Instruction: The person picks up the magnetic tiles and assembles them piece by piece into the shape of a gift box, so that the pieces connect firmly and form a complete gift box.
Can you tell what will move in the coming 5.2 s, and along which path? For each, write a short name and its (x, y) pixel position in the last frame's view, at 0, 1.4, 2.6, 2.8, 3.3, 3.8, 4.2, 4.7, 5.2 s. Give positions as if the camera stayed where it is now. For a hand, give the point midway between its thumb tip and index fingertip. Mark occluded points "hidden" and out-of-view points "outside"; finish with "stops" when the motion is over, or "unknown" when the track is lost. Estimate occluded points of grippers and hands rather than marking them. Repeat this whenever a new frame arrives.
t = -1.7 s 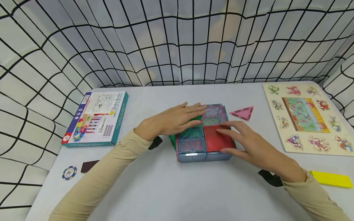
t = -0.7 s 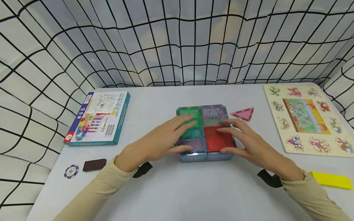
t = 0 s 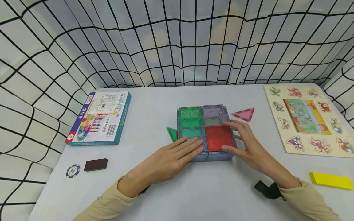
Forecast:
green triangular magnetic tile: (173, 134) (173, 134) (161, 133) (165, 120) (190, 123) (190, 123) (189, 123) (189, 123) (192, 122)
left hand: (189, 156) (168, 123) (159, 136) (162, 124) (184, 126) (181, 128) (178, 130) (179, 128) (180, 123)
right hand: (215, 135) (235, 108) (222, 111) (213, 125) (211, 129) (228, 115) (235, 121) (235, 119) (238, 115)

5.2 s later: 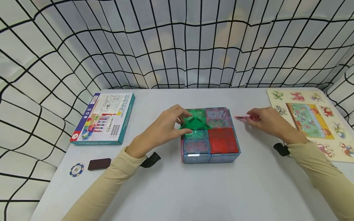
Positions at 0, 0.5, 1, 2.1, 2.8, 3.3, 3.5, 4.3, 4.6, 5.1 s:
pink triangular magnetic tile: (247, 117) (249, 113) (228, 121) (228, 122) (227, 122) (222, 124) (221, 124) (224, 124) stops
left hand: (184, 124) (187, 150) (185, 154) (183, 124) (181, 126) (180, 126) (179, 126) (181, 126) (167, 112) (169, 142)
right hand: (241, 118) (246, 115) (228, 121) (228, 121) (224, 123) (220, 125) (219, 126) (228, 122) (236, 113) (237, 137)

